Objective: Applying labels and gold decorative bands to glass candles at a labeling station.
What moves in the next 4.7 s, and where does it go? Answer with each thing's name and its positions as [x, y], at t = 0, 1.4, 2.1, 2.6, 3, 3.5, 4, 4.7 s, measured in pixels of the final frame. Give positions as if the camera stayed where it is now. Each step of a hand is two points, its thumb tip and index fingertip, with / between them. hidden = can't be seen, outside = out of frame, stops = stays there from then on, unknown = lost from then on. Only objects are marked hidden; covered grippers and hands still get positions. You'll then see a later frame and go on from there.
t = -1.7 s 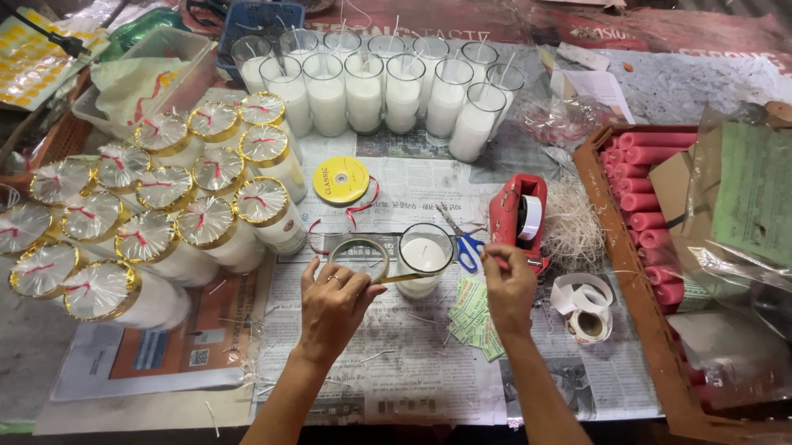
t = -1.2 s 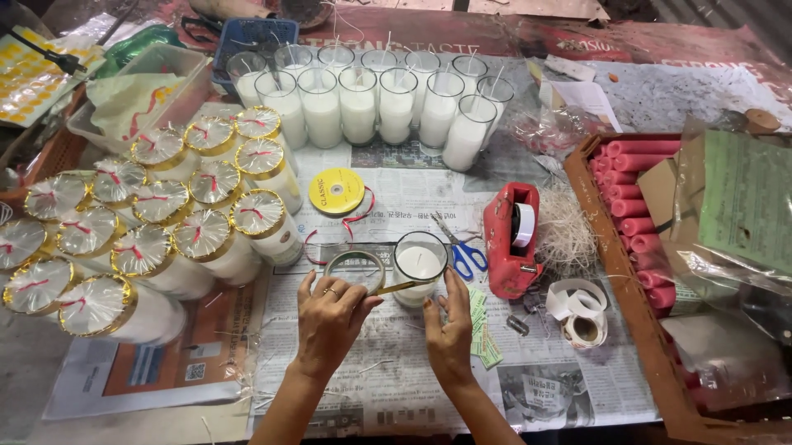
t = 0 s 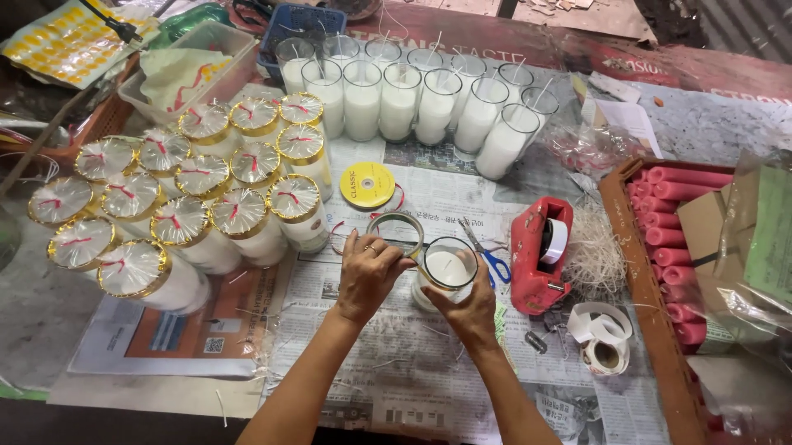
white candle in clear glass: [445, 272] [430, 284] [434, 278] [436, 279] stops
roll of gold tape: [395, 235] [376, 231] [380, 255] [383, 258] [383, 261] [382, 268] [385, 272] [381, 281]
left hand: [414, 261]/[400, 259] [391, 262]/[375, 258] [412, 280]/[393, 280] [412, 282]/[396, 281] [413, 284]/[397, 282] [414, 290]/[397, 291] [419, 296]/[397, 298] [413, 308]/[389, 309]
right hand: [422, 292]/[467, 250] [407, 307]/[455, 256] [438, 312]/[440, 243] [437, 311]/[444, 244] [431, 308]/[450, 247] [405, 304]/[469, 260] [415, 302]/[465, 260] [411, 301]/[466, 260]

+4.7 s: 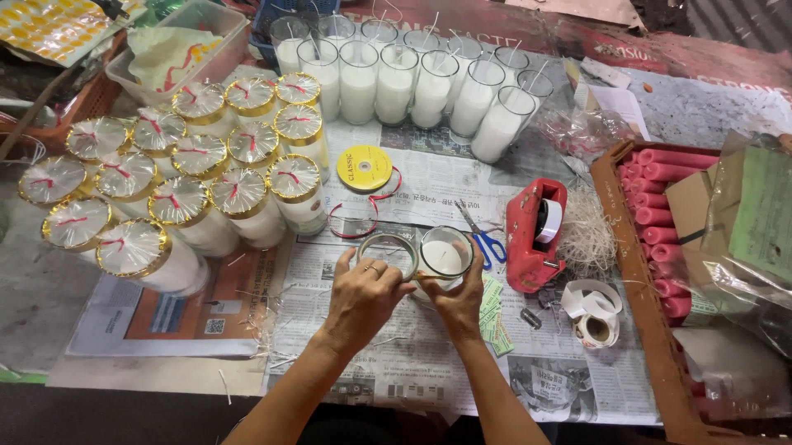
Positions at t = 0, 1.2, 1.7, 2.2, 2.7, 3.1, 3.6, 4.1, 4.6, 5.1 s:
white candle in clear glass: [443, 260] [441, 260] [443, 255] [442, 260] [438, 260] [433, 257] [434, 252] [433, 252] [424, 258] [426, 254]
roll of gold tape: [386, 257] [391, 232] [390, 257] [377, 235] [397, 208] [392, 218] [380, 238] [375, 252] [374, 199] [383, 215]
left hand: [418, 283]/[394, 284] [418, 256]/[397, 256] [429, 273]/[404, 277] [394, 266]/[378, 266] [405, 232]/[398, 227] [406, 244]/[398, 237] [411, 260]/[398, 259] [415, 273]/[395, 275] [387, 227]/[377, 221] [401, 241]/[389, 235]
right hand: [414, 278]/[467, 237] [412, 275]/[466, 236] [432, 293]/[467, 220] [412, 277]/[461, 243] [416, 285]/[452, 235] [431, 289]/[436, 230] [422, 290]/[458, 224] [406, 277]/[452, 228] [408, 283]/[438, 229] [433, 283]/[427, 220]

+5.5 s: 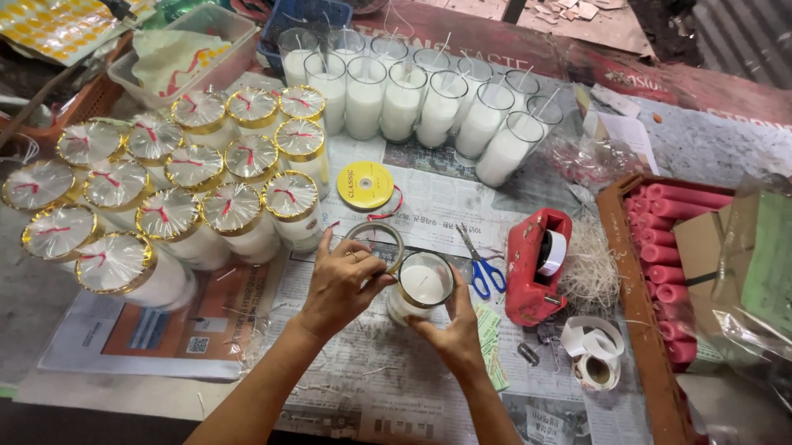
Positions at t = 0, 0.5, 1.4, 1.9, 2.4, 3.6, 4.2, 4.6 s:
roll of gold tape: [374, 248] [369, 280] [385, 220] [402, 234] [384, 244] [357, 220] [396, 232] [388, 243]
left hand: [395, 283]/[382, 274] [408, 303]/[391, 304] [389, 245]/[383, 238] [403, 254]/[402, 248] [396, 276]/[389, 266] [365, 250]/[358, 245] [396, 256]/[395, 252] [393, 271]/[388, 262]
right hand: [409, 319]/[449, 266] [399, 315]/[451, 261] [403, 322]/[433, 262] [422, 322]/[428, 251] [410, 330]/[447, 271] [405, 309]/[438, 260] [417, 317]/[421, 249] [415, 322]/[462, 271]

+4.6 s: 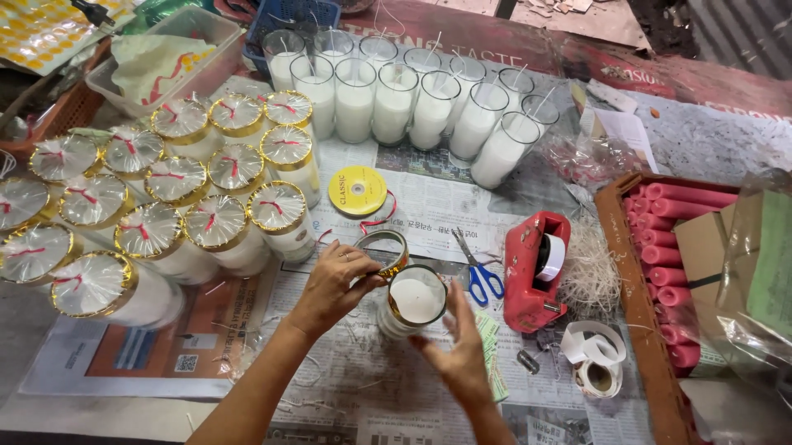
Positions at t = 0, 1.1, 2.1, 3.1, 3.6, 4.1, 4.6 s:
roll of gold tape: [380, 253] [352, 307] [380, 243] [367, 255] [367, 248] [367, 246] [335, 257]
blue-handled scissors: [478, 269] [478, 269] [478, 269] [473, 265] [430, 279] [410, 277] [448, 245]
left hand: [386, 283]/[380, 274] [393, 329]/[367, 339] [386, 269]/[381, 266] [386, 277]/[377, 280] [374, 279]/[373, 281] [375, 275]/[373, 281] [349, 287]/[349, 284]
right hand: [409, 336]/[457, 280] [392, 328]/[434, 274] [406, 334]/[419, 267] [498, 288]/[484, 252] [447, 288]/[456, 268] [411, 277]/[423, 254] [455, 253]/[466, 231]

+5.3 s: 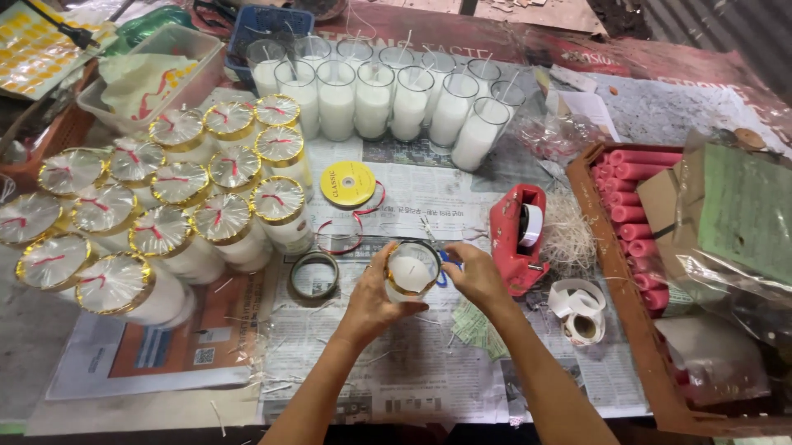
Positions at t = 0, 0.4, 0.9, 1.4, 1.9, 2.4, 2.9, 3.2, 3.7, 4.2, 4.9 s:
white candle in clear glass: [411, 273] [416, 250] stops
left hand: [428, 309]/[392, 243] [438, 274]/[394, 225] [441, 269]/[393, 224] [439, 268]/[390, 221] [401, 264]/[408, 246] [440, 271]/[437, 273] [413, 277]/[410, 276] [398, 265]/[394, 263] [402, 257]/[399, 254] [396, 247]/[394, 248] [404, 262]/[406, 260]
right hand: [444, 265]/[444, 247] [553, 256]/[552, 254] [544, 251]/[544, 254] [503, 289]/[507, 293] [484, 267]/[478, 283] [486, 250]/[470, 252] [448, 280]/[445, 280] [439, 274]/[442, 272] [438, 264]/[440, 263] [444, 254]/[446, 253] [433, 272]/[432, 268]

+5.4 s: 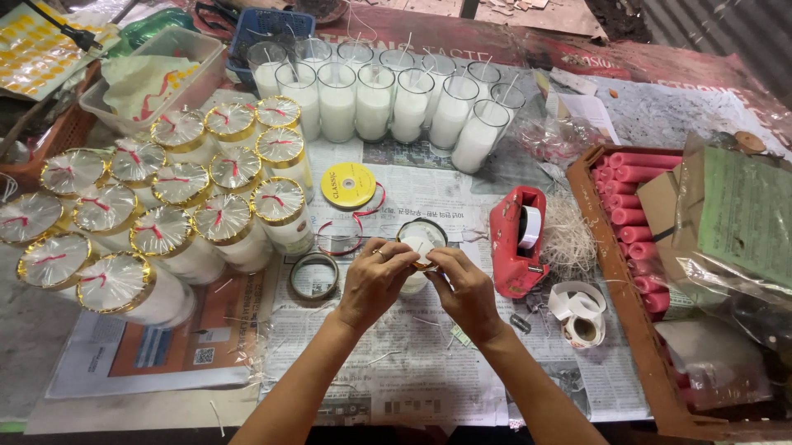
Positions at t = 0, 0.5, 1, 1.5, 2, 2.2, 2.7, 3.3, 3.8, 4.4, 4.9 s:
left hand: [414, 262]/[418, 260] [410, 260]/[408, 266] [410, 270]/[407, 264] [414, 267]/[407, 267] [416, 266]/[409, 265] [418, 270]/[411, 265] [413, 272]/[403, 267] [428, 276]/[409, 258] [367, 298]/[358, 286] [529, 249]/[520, 251] [518, 253]/[514, 256]
right hand: [428, 269]/[426, 256] [426, 268]/[429, 268] [424, 273]/[426, 267] [449, 261]/[444, 256] [427, 266]/[424, 266] [424, 267]/[426, 267] [552, 253]/[556, 238] [532, 253]/[532, 257] [539, 299]/[538, 299] [534, 299]/[532, 299] [523, 291]/[521, 293]

